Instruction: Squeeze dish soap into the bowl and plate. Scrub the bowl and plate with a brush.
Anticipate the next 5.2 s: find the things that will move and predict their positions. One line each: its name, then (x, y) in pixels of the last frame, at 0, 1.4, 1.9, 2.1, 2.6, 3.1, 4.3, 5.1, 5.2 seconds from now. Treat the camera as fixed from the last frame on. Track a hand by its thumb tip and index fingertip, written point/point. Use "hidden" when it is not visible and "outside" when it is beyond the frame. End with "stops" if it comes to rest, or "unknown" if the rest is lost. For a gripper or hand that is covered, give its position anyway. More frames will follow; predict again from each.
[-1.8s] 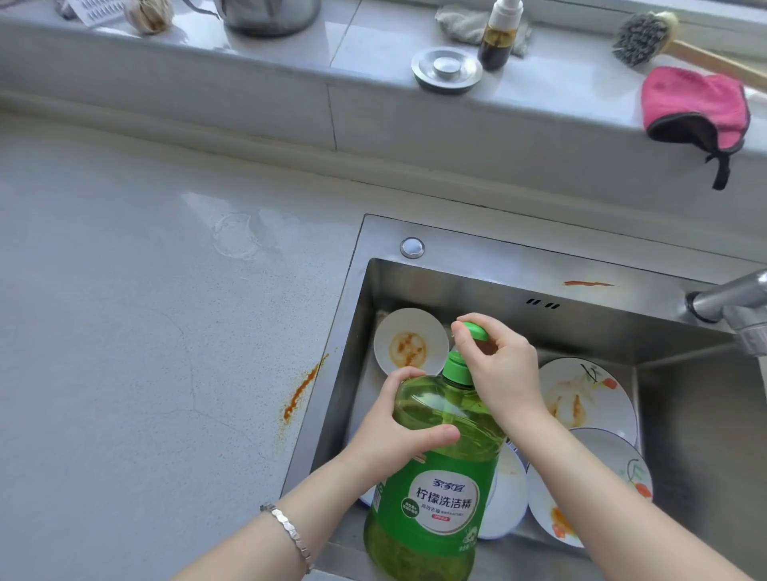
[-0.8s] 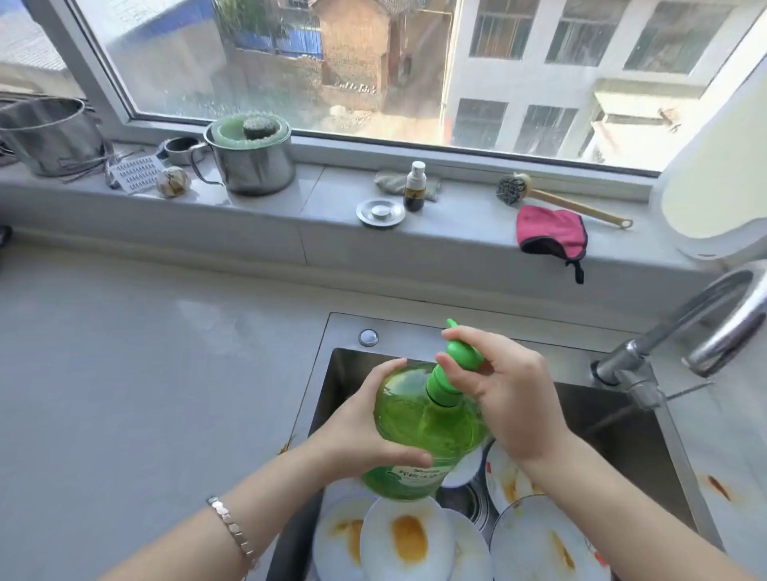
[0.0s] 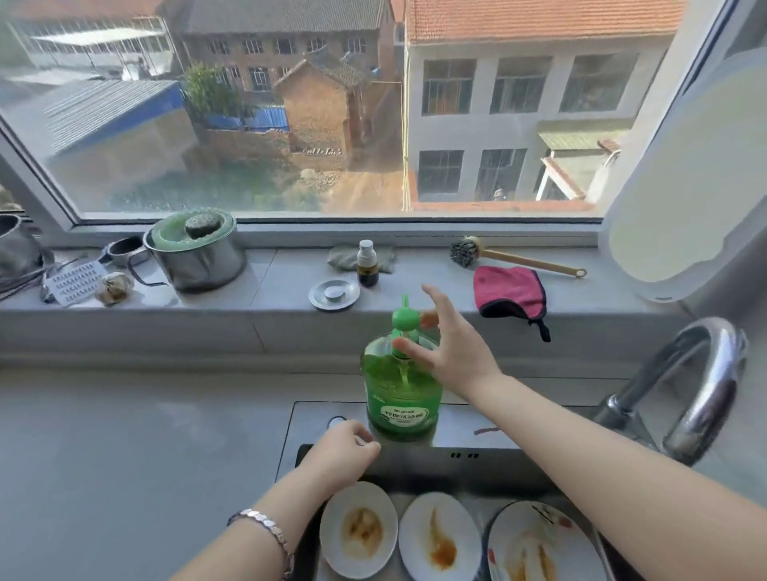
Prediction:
long-handled dish brush with gray bristles: (515, 259) (513, 529) outside outside outside outside outside outside outside
left hand: (374, 440)/(373, 438) outside/(370, 573) outside outside outside outside outside outside outside
right hand: (394, 336)/(417, 287) (496, 520)/(483, 524) outside outside outside outside outside outside outside

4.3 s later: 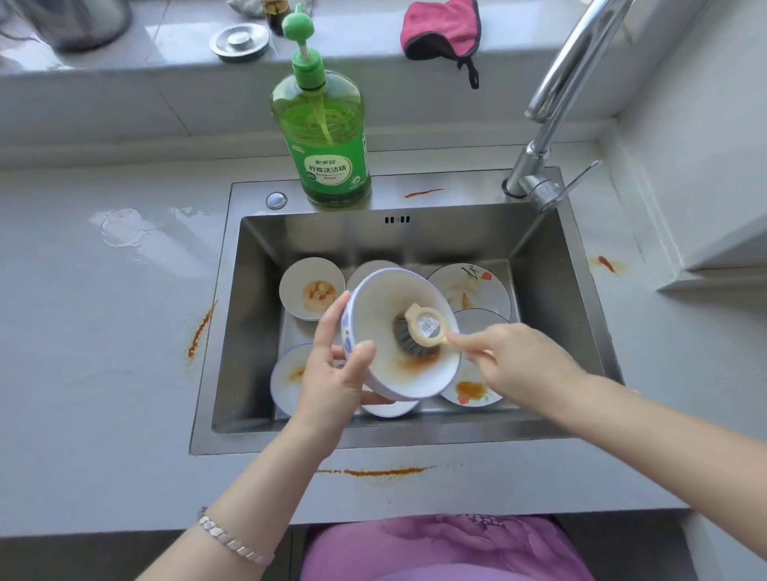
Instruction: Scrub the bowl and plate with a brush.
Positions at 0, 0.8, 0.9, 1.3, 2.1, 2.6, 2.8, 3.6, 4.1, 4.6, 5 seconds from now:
long-handled dish brush with gray bristles: (479, 347) (450, 358) (470, 349) (439, 369) (492, 342) (455, 385) (504, 324) (475, 338) (487, 338) (446, 391) (458, 392)
white bowl with blue rim pattern: (400, 334) (408, 346) (399, 336) (401, 344) (386, 332) (385, 328) (377, 329) (404, 287) (381, 303) (389, 330) (386, 333)
left hand: (387, 344)/(364, 294) (377, 351)/(369, 299) (370, 345)/(360, 295) (373, 350)/(365, 296) (369, 339)/(359, 280) (354, 325)/(358, 274) (343, 320)/(349, 276) (416, 323)/(352, 264) (357, 276)/(348, 241) (371, 296)/(365, 270) (364, 290)/(360, 269)
right hand: (465, 344)/(430, 331) (432, 355)/(402, 343) (458, 346)/(427, 334) (417, 368)/(384, 353) (462, 337)/(416, 322) (436, 371)/(398, 361) (484, 322)/(455, 305) (447, 317)/(461, 273) (453, 332)/(428, 322) (413, 382)/(391, 377) (432, 389)/(406, 380)

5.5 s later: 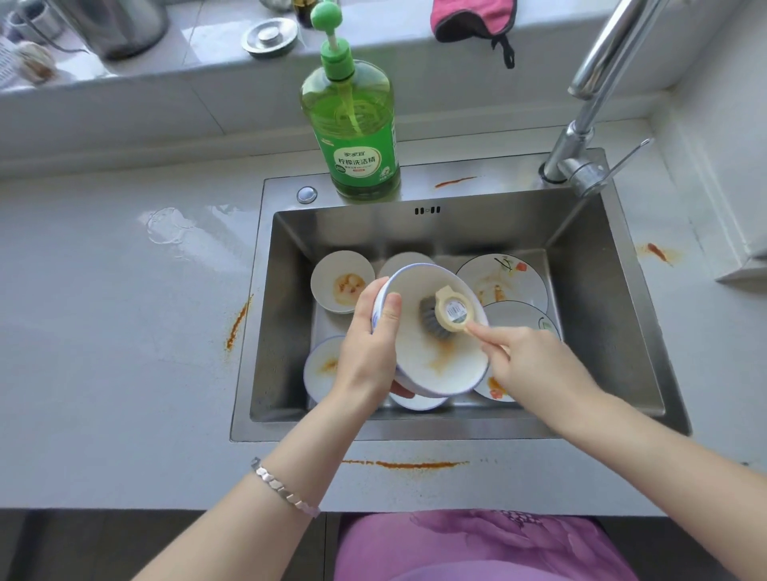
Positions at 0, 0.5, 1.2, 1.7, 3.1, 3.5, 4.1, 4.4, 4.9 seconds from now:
long-handled dish brush with gray bristles: (503, 351) (457, 398) (481, 397) (522, 328) (546, 338) (537, 377) (543, 356) (551, 378) (537, 337)
white bowl with blue rim pattern: (430, 329) (416, 295) (419, 326) (426, 344) (407, 332) (442, 340) (453, 321) (428, 322) (423, 328)
left hand: (392, 289)/(393, 273) (368, 268)/(374, 251) (380, 280)/(392, 267) (372, 297)/(386, 298) (344, 300)/(371, 301) (382, 306)/(412, 306) (452, 358)/(447, 359) (420, 350)/(427, 329) (415, 357)/(420, 332)
right hand: (482, 334)/(460, 316) (416, 338)/(398, 325) (442, 379)/(417, 367) (506, 333)/(448, 319) (515, 325)/(508, 284) (491, 332)/(486, 302) (497, 297)/(507, 278) (497, 358)/(461, 334) (509, 327)/(479, 303)

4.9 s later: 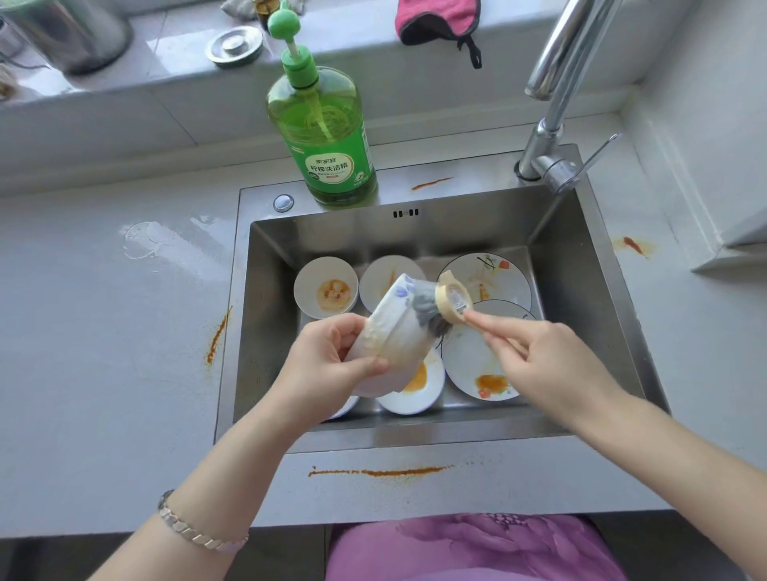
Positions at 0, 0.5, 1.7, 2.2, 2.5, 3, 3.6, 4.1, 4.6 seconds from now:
long-handled dish brush with gray bristles: (509, 339) (509, 311) (490, 355) (504, 329) (482, 338) (453, 339) (467, 339) (439, 378) (475, 391)
white bowl with blue rim pattern: (395, 335) (392, 325) (386, 314) (398, 305) (384, 294) (376, 294) (366, 290) (357, 276) (369, 276)
left hand: (390, 365)/(392, 339) (385, 355)/(388, 327) (376, 303)/(373, 293) (388, 306)/(385, 289) (379, 285)/(377, 276) (370, 273)/(372, 273) (367, 280)/(364, 277) (355, 268)/(353, 267) (356, 273)/(358, 266)
right hand: (482, 330)/(451, 307) (480, 299)/(452, 281) (462, 339)/(441, 311) (482, 304)/(463, 274) (460, 318)/(439, 287) (434, 324)/(408, 288) (446, 325)/(424, 291) (417, 361)/(394, 321) (452, 344)/(439, 314)

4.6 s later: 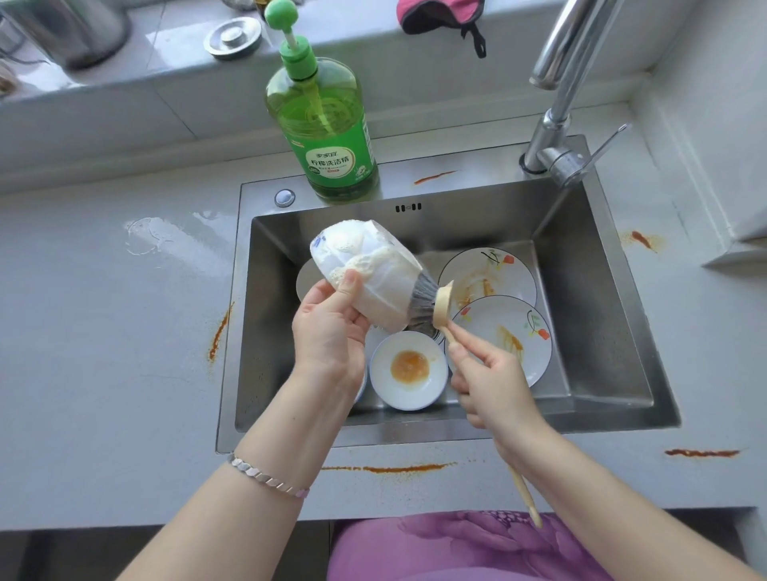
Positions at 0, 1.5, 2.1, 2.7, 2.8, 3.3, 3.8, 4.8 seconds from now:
long-handled dish brush with gray bristles: (477, 389) (469, 332) (481, 332) (436, 332) (437, 335) (523, 309) (582, 316) (521, 299)
white bowl with blue rim pattern: (369, 273) (372, 347) (315, 306) (308, 349) (312, 348) (350, 341) (408, 357) (401, 388)
white bowl with blue rim pattern: (409, 370) (409, 370) (409, 370) (406, 370) (404, 372) (464, 335) (510, 332) (426, 316)
left hand: (355, 270)/(358, 263) (372, 348)/(383, 327) (313, 322)/(314, 306) (309, 370)/(318, 362) (313, 370)/(320, 361) (355, 361)/(356, 370) (406, 382)/(406, 384) (392, 343)/(387, 282)
right hand: (454, 342)/(441, 312) (440, 322)/(409, 300) (463, 337)/(469, 322) (421, 343)/(418, 339) (426, 343)/(422, 343) (504, 323)/(500, 317) (556, 326)/(550, 315) (483, 312)/(477, 295)

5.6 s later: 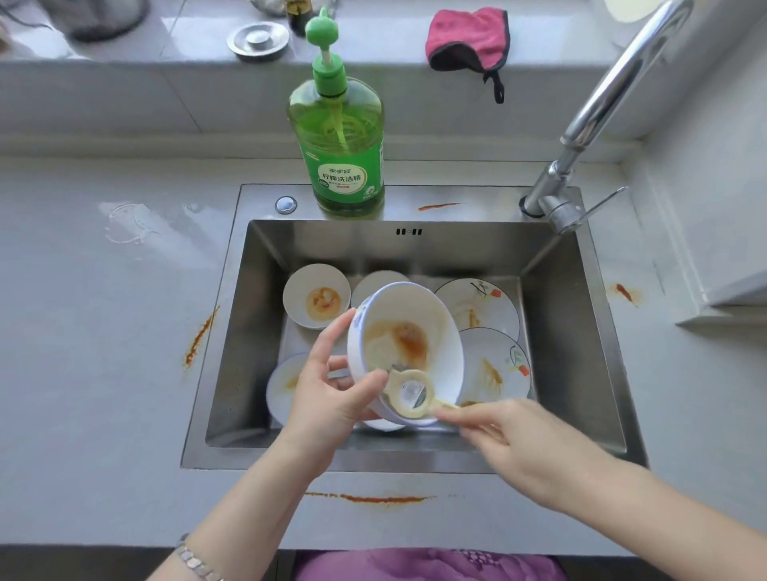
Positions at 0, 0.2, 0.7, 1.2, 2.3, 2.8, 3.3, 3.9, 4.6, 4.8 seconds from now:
long-handled dish brush with gray bristles: (473, 422) (482, 369) (460, 413) (469, 409) (461, 410) (469, 424) (486, 396) (493, 386) (473, 405) (483, 414)
white bowl with blue rim pattern: (406, 353) (417, 364) (407, 370) (391, 359) (385, 361) (389, 387) (403, 390) (408, 321) (401, 373) (400, 383)
left hand: (395, 374)/(364, 311) (393, 383)/(370, 321) (395, 391)/(371, 321) (379, 372)/(351, 315) (351, 364)/(351, 303) (357, 372)/(370, 323) (364, 352)/(391, 334) (377, 335)/(345, 284) (368, 361)/(381, 308) (366, 365)/(382, 314)
right hand: (454, 415)/(418, 399) (461, 368)/(428, 354) (438, 409)/(403, 394) (448, 403)/(416, 389) (444, 400)/(412, 396) (449, 418)/(417, 416) (439, 388)/(442, 335) (467, 343)/(469, 315) (448, 400)/(417, 397) (460, 404)/(435, 407)

